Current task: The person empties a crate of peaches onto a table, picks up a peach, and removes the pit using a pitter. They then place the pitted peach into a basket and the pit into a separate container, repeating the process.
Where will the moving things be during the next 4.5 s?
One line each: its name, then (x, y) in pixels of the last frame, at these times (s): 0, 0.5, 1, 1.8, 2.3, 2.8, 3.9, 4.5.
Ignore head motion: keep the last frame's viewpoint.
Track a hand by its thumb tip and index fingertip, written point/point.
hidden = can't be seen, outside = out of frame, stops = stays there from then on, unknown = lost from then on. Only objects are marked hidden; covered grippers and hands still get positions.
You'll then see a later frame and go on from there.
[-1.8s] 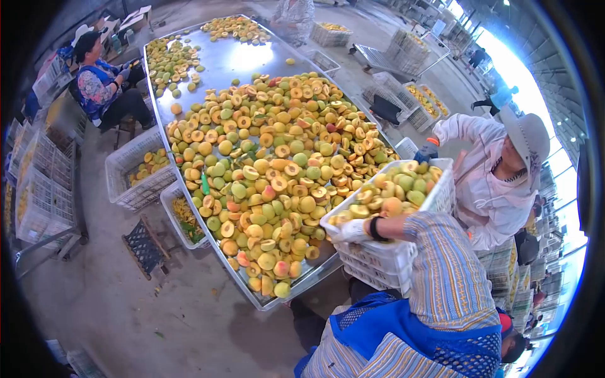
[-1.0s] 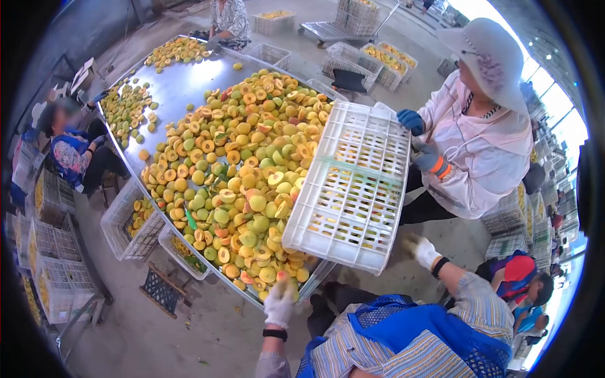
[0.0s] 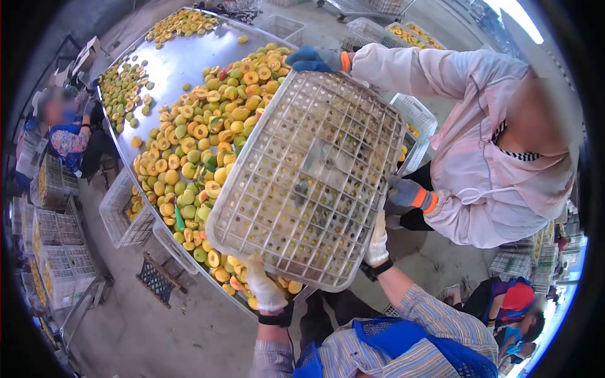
white plastic crate: (307, 180) (261, 139) (247, 151) (252, 149) (257, 119) (275, 124) (100, 344) outside
left hand: (250, 258)/(257, 246) (189, 177)/(203, 168) (194, 180)/(199, 177) (199, 177)/(198, 172) (213, 138)/(198, 135) (224, 146)/(213, 139) outside outside
right hand: (378, 215)/(364, 208) (300, 127)/(295, 127) (316, 112)/(318, 114) (310, 109)/(308, 114) (314, 95)/(310, 100) (332, 105)/(328, 107) outside/(146, 348) outside

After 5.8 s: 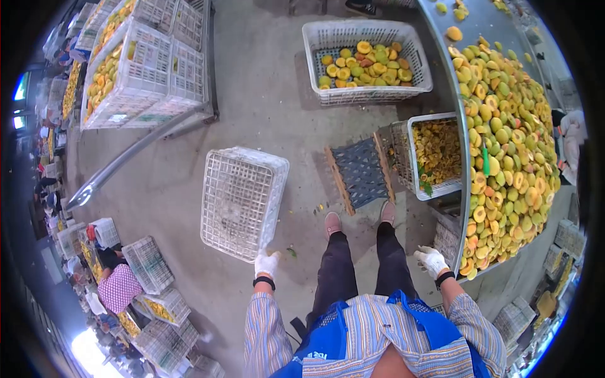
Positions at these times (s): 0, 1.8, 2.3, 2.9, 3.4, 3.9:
white plastic crate: (243, 201) (256, 131) (256, 131) (256, 131) (256, 131) hidden
left hand: (279, 254)/(268, 250) (298, 234)/(288, 230) (276, 260)/(273, 257) (340, 265)/(330, 262) (383, 197)/(376, 198) (488, 121)/(482, 112)
right hand: (416, 254)/(418, 249) (429, 252)/(428, 249) (438, 266)/(441, 256) (494, 240)/(491, 234) (507, 252)/(505, 251) (522, 241)/(527, 237)

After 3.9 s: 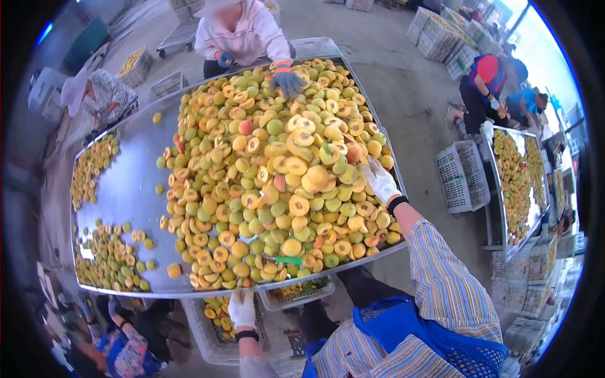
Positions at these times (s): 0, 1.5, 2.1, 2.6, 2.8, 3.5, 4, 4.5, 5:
small folding stool: (297, 344) (297, 344) (297, 344) (297, 344) (297, 344) (297, 344) (297, 344) (297, 344) (313, 338)
left hand: (251, 293)/(243, 290) (238, 246)/(222, 234) (248, 252)/(218, 248) (249, 249)/(219, 244) (247, 249)/(219, 244) (246, 234)/(225, 225) (243, 231)/(227, 224) (244, 232)/(227, 224) (311, 319)/(306, 318)
right hand: (367, 176)/(362, 164) (251, 207)/(248, 188) (299, 125)/(303, 118) (231, 177)/(234, 159) (221, 207)/(220, 188) (268, 148)/(262, 125) (250, 132)/(254, 115) (290, 195)/(286, 179) (297, 205)/(295, 186)

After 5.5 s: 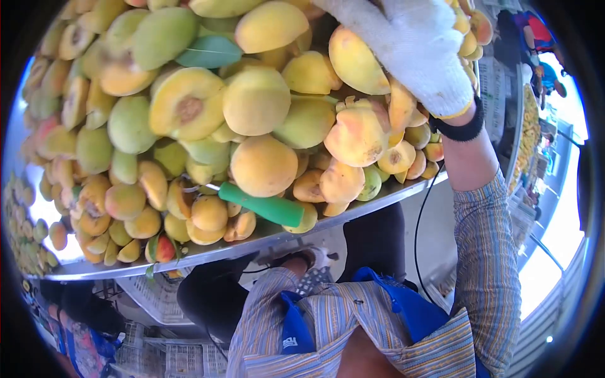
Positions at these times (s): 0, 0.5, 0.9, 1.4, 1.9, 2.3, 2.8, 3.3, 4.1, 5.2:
green-handled pitter: (255, 202) (255, 202) (255, 202) (225, 208) (398, 284) (401, 247) (322, 304) (299, 308) (283, 303) (298, 264)
small white tub of pits: hidden (257, 187) (271, 232) stops
white basket of pitted peaches: (161, 295) (161, 295) (161, 295) (162, 280) (175, 316) stops
yellow peach half: hidden hidden hidden hidden hidden (284, 169) (272, 324) (253, 312) (267, 296) (291, 306)
left hand: (333, 265)/(327, 258) (317, 236)/(316, 231) (186, 330)/(177, 319) (213, 293)/(211, 289) (199, 319)/(185, 317) (300, 187)/(279, 146) (238, 345)/(264, 314) (220, 327)/(232, 299) (257, 309)/(266, 281) (264, 321)/(273, 293)
right hand: outside (357, 256)/(390, 219) (321, 313)/(320, 302) (249, 226)/(243, 210) (390, 318)/(398, 288) (392, 278)/(390, 248) (322, 328)/(317, 303) (290, 323)/(282, 319) (295, 309)/(283, 316) (308, 279)/(296, 267)

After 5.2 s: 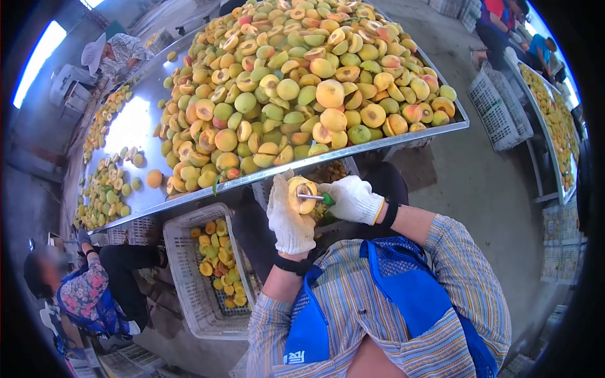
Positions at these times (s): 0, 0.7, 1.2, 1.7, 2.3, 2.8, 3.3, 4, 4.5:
green-handled pitter: (321, 198) (318, 216) (308, 211) (330, 207) (333, 178) (325, 198) (324, 206) (336, 201) (346, 174)
yellow peach half: (302, 194) (307, 197) (269, 192) hidden hidden hidden hidden hidden hidden
orange-yellow peach half: (333, 119) (333, 119) (333, 119) (336, 121) (292, 160) (304, 185) (310, 186) hidden hidden
large orange-yellow peach half: (330, 94) (330, 94) (330, 94) (330, 94) (330, 94) (330, 94) (330, 94) (330, 94) (306, 112)
left hand: (275, 183)/(288, 172) (293, 179)/(306, 175) (256, 183)/(260, 174) (341, 136)/(328, 110) (266, 151)/(284, 137) (274, 171)/(299, 161) (293, 166)/(311, 170) (297, 135)/(281, 105) (303, 95)/(309, 90)
right hand: (328, 206)/(317, 192) (315, 235)/(321, 230) (309, 222)/(309, 215) (339, 213)/(343, 209) (329, 189)/(327, 166) (328, 208)/(328, 195) (323, 214)/(325, 207) (346, 206)/(349, 204) (349, 179)/(342, 166)

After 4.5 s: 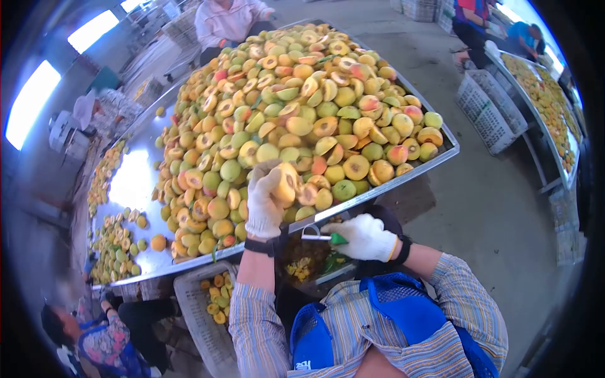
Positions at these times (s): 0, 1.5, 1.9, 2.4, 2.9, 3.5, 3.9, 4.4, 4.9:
green-handled pitter: (331, 238) (308, 279) (306, 277) (324, 263) (332, 245) (310, 267) (314, 269) (324, 271) (316, 263)
large orange-yellow peach half: (285, 184) (289, 270) (260, 272) hidden hidden hidden hidden hidden hidden
red-blushed peach half: (306, 194) (306, 194) (306, 194) (307, 193) (275, 210) (285, 259) (296, 261) (303, 268) hidden
left hand: (276, 173)/(283, 163) (266, 252)/(288, 247) (234, 262)/(252, 259) (298, 205)/(298, 179) (279, 208)/(277, 199) (245, 261)/(274, 247) (256, 260)/(285, 251) (265, 246)/(297, 272) (194, 280)/(204, 281)
right hand: (334, 244)/(327, 231) (310, 289)/(321, 285) (311, 304)/(308, 302) (331, 267)/(336, 264) (332, 256)/(327, 240) (312, 278)/(307, 260) (318, 274)/(319, 270) (319, 287)/(321, 277) (326, 270)/(327, 265)

